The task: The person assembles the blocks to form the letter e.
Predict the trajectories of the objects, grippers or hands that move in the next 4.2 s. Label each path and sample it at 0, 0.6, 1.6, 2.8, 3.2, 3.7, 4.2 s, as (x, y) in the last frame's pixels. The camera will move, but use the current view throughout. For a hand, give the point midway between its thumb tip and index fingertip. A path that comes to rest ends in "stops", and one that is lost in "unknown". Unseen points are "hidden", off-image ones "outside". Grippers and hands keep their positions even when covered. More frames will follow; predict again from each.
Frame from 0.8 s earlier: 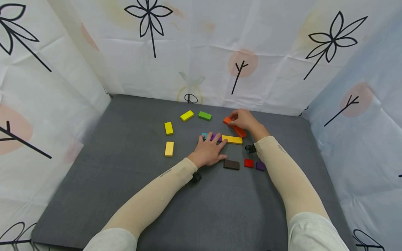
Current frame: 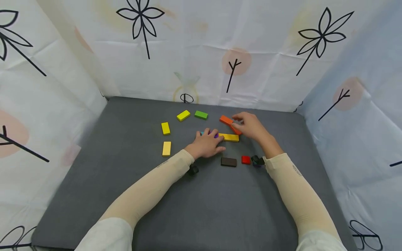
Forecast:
green rectangular block: (201, 115) hidden (203, 115) (211, 113) (214, 113) stops
left hand: (224, 144) (215, 122) (203, 113) (211, 113) (215, 113) stops
right hand: (231, 121) (230, 131) (218, 141) stops

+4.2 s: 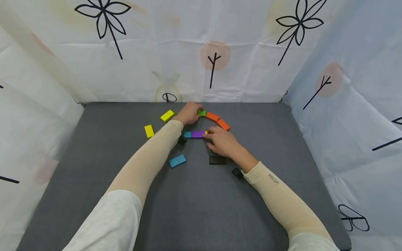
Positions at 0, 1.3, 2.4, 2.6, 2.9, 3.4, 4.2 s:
bright yellow rectangular block: (167, 116) (167, 116) (168, 116) (167, 116) (168, 115) (172, 114) (181, 112)
left hand: (201, 113) (195, 109) (168, 112) (169, 115) (169, 115) (172, 112) (181, 111)

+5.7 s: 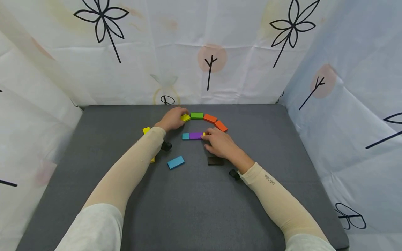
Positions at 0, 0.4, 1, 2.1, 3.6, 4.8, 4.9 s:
bright yellow rectangular block: (147, 131) (147, 131) (147, 131) (147, 131) (148, 133) (169, 130) (171, 129)
left hand: (185, 118) (185, 118) (182, 115) (153, 113) (147, 133) (169, 130) (170, 130)

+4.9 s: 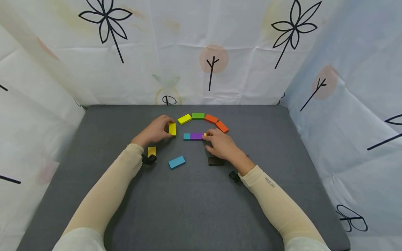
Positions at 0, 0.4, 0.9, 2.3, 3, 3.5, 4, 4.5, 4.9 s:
left hand: (172, 129) (176, 129) (178, 129) (179, 131) (178, 131) (176, 131) (172, 130) (157, 136) (150, 144)

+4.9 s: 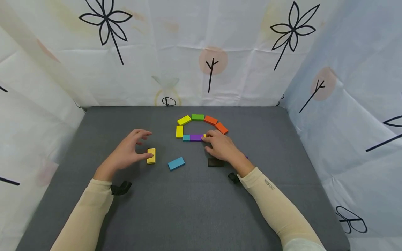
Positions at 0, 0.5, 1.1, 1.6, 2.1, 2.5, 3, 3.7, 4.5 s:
pale yellow rectangular block: (151, 155) (151, 155) (151, 155) (151, 156) (153, 154) (159, 150) (166, 147) (172, 145) (178, 142)
left hand: (150, 145) (149, 150) (151, 155) (150, 155) (152, 154) (159, 151) (166, 148) (172, 145) (178, 143)

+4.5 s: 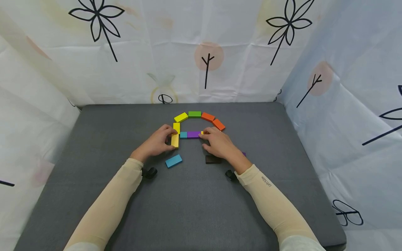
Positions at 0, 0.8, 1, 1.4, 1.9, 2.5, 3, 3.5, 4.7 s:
light blue rectangular block: (173, 161) (173, 161) (173, 161) (173, 161) (173, 161) (173, 161) (174, 161) (177, 160) (183, 154)
left hand: (175, 141) (176, 141) (175, 141) (169, 144) (168, 149) stops
right hand: (200, 140) (199, 140) (199, 140) (199, 140) (191, 142) (174, 161) (174, 162) (178, 162) (183, 159)

